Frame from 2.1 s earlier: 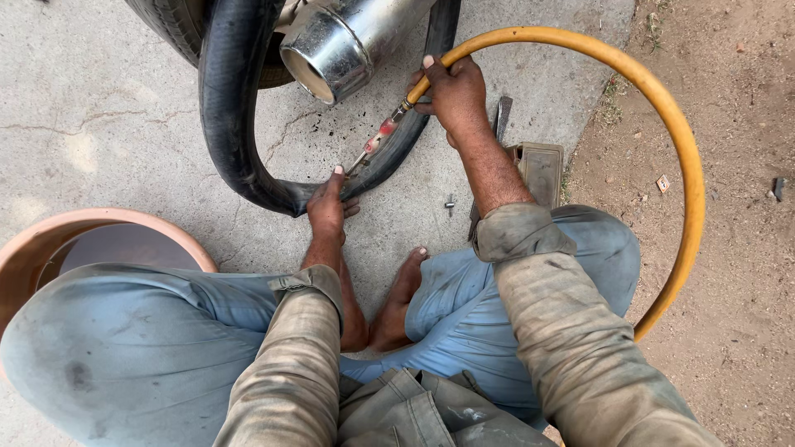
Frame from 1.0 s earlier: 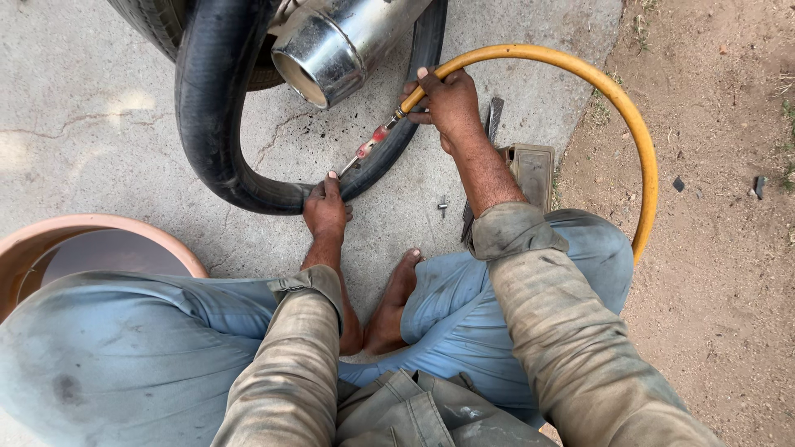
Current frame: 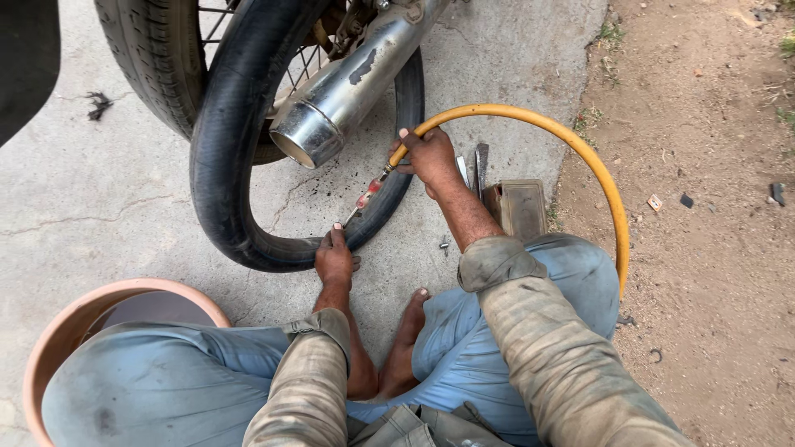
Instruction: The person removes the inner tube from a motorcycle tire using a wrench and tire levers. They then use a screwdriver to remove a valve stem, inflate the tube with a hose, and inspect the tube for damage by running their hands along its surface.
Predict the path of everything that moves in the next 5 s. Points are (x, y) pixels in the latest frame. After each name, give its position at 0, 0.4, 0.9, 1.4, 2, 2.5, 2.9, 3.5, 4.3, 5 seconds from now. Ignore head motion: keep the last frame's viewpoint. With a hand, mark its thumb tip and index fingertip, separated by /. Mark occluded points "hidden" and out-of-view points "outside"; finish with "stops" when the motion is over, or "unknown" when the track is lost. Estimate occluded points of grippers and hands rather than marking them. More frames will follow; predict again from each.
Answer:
black rubber inner tube: (221, 168) (223, 174) (225, 180) (217, 175) (222, 141) (234, 33) (404, 196) (407, 173) (392, 157) (300, 212)
yellow air hose with inflator nozzle: (555, 128) (557, 123) (557, 118) (608, 128) (578, 199) (598, 204) stops
left hand: (337, 225)/(337, 230) (337, 223)/(336, 228) (337, 223)/(334, 228) (371, 242)/(324, 225) (348, 58)/outside outside (358, 13)/outside (373, 13)/outside (338, 3)/outside outside
right hand: (403, 131)/(402, 137) (407, 128)/(407, 134) (412, 126)/(411, 129) (515, 99)/(509, 98) (487, 116)/(482, 112) (408, 137)/(406, 140) (396, 155)/(397, 160) (378, 203)/(399, 205) (356, 184)/(371, 188) (348, 119)/(359, 103)

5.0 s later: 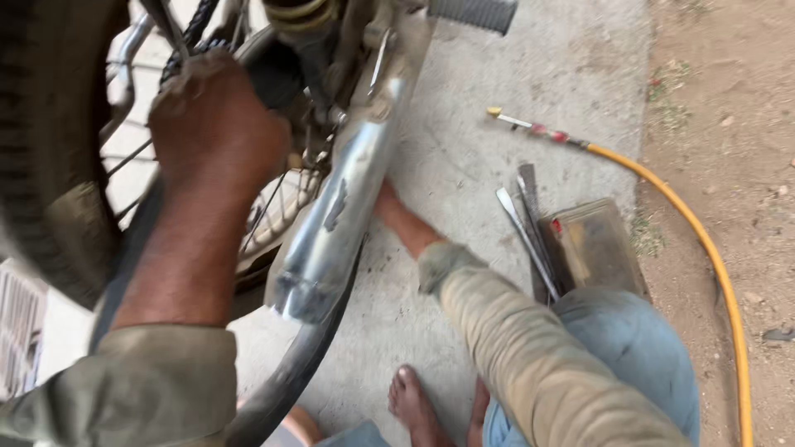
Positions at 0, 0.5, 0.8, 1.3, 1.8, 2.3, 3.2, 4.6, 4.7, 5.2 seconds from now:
black rubber inner tube: (317, 335) (261, 120) (278, 122) (278, 232) (343, 243) (371, 268) (380, 251) (293, 333) (289, 338) (330, 320)
left hand: (255, 126)/(217, 79) (256, 194)/(192, 135) (241, 199)/(203, 150) (335, 348)/(215, 315) (454, 337)/(397, 303) (447, 362)/(336, 313) (458, 331)/(366, 278) (315, 368)/(243, 275) (310, 372)/(237, 278) (360, 361)/(272, 284)
right hand: (343, 188)/(349, 163) (369, 149)/(370, 139) (368, 183)/(367, 174) (382, 144)/(386, 131) (356, 163)/(367, 141) (333, 226)/(338, 169) (349, 216)/(348, 167) (401, 175)/(407, 163) (402, 178)/(407, 165) (370, 194)/(373, 189)

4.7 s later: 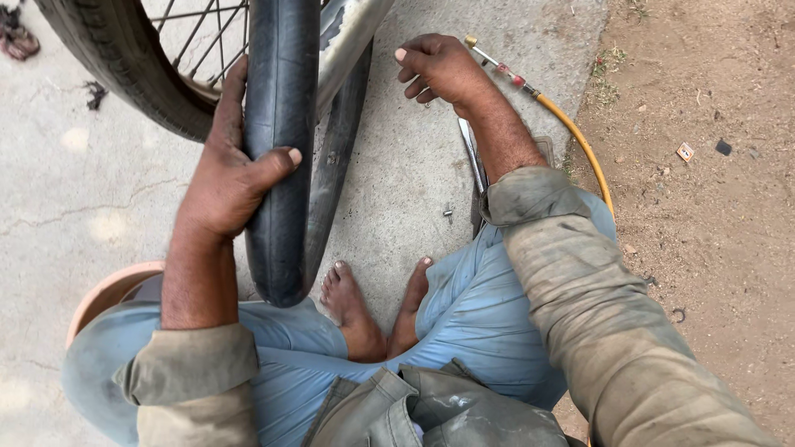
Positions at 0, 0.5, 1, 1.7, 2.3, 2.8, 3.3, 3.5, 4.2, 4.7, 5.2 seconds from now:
black rubber inner tube: (281, 130) (323, 124) (371, 110) (360, 102) (351, 93) (354, 99) (355, 98) (353, 95) (358, 91) (351, 89) (352, 104)
left hand: (296, 162)/(243, 58) (342, 170)/(274, 76) (406, 168)/(336, 123) (388, 145)/(399, 135) (394, 155)/(354, 145) (392, 152)/(353, 144) (391, 154)/(355, 146) (391, 153)/(354, 145) (394, 151)/(358, 144) (389, 151)/(356, 143) (385, 149)/(348, 141)
right hand: (400, 56)/(404, 55) (377, 41)/(374, 52) (345, 59)/(369, 28) (350, 61)/(345, 65) (354, 101)/(362, 41) (361, 114)/(358, 41) (363, 114)/(360, 40) (356, 104)/(359, 48) (363, 106)/(368, 46) (352, 107)/(362, 52) (374, 46)/(372, 46)

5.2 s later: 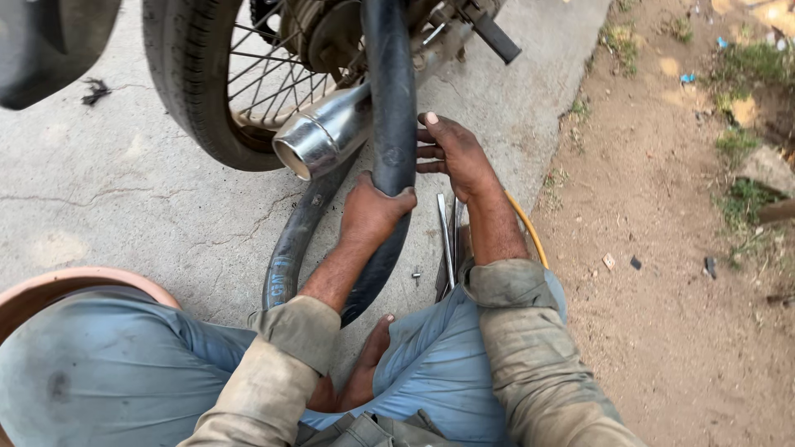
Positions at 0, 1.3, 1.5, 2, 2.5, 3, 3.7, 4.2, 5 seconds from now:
black rubber inner tube: (395, 155) (417, 132) (467, 116) (558, 59) (535, 94) (518, 133) (550, 44) (426, 136) (391, 140)
left hand: (415, 196)/(380, 184) (433, 160)/(397, 124) (498, 135)/(474, 117) (583, 78)/(541, 34) (527, 84)/(510, 54) (505, 122)/(482, 89) (586, 77)/(567, 30) (449, 103)/(450, 115) (404, 206)/(359, 176)
right hand: (430, 117)/(419, 117) (436, 139)/(433, 139) (481, 138)/(483, 145) (535, 168)/(538, 171) (532, 169)/(535, 169) (521, 188)/(525, 190) (597, 133)/(591, 131) (487, 168)/(483, 163) (406, 159)/(404, 152)

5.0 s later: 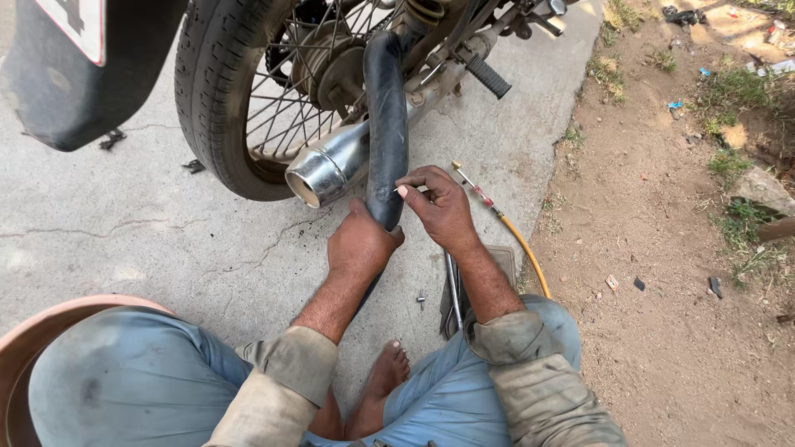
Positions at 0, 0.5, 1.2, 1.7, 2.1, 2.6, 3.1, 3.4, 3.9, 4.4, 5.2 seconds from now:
black rubber inner tube: (388, 174) (387, 168) (387, 169) (325, 191) (345, 189) (361, 191) (369, 193) (354, 199) (354, 199) (357, 197) (358, 179)
small metal valve tool: (420, 299) (420, 299) (420, 299) (420, 299) (420, 299) (408, 252) (397, 203) (384, 210) (379, 208) (376, 211) (370, 218)
left hand: (402, 235)/(360, 209) (404, 234)/(360, 209) (404, 232)/(361, 208) (352, 210)/(316, 181) (350, 207)/(337, 188) (324, 213)/(347, 219) (372, 264)/(377, 247) (357, 259)/(352, 249) stops
right hand: (401, 191)/(399, 185) (393, 191)/(392, 183) (411, 174)/(406, 164) (443, 179)/(438, 179) (426, 245)/(428, 245) (432, 285)/(437, 283) (392, 214)/(392, 214) (381, 215)/(382, 210) (376, 212)/(377, 210) (371, 216)/(373, 216) (370, 219)/(366, 218)

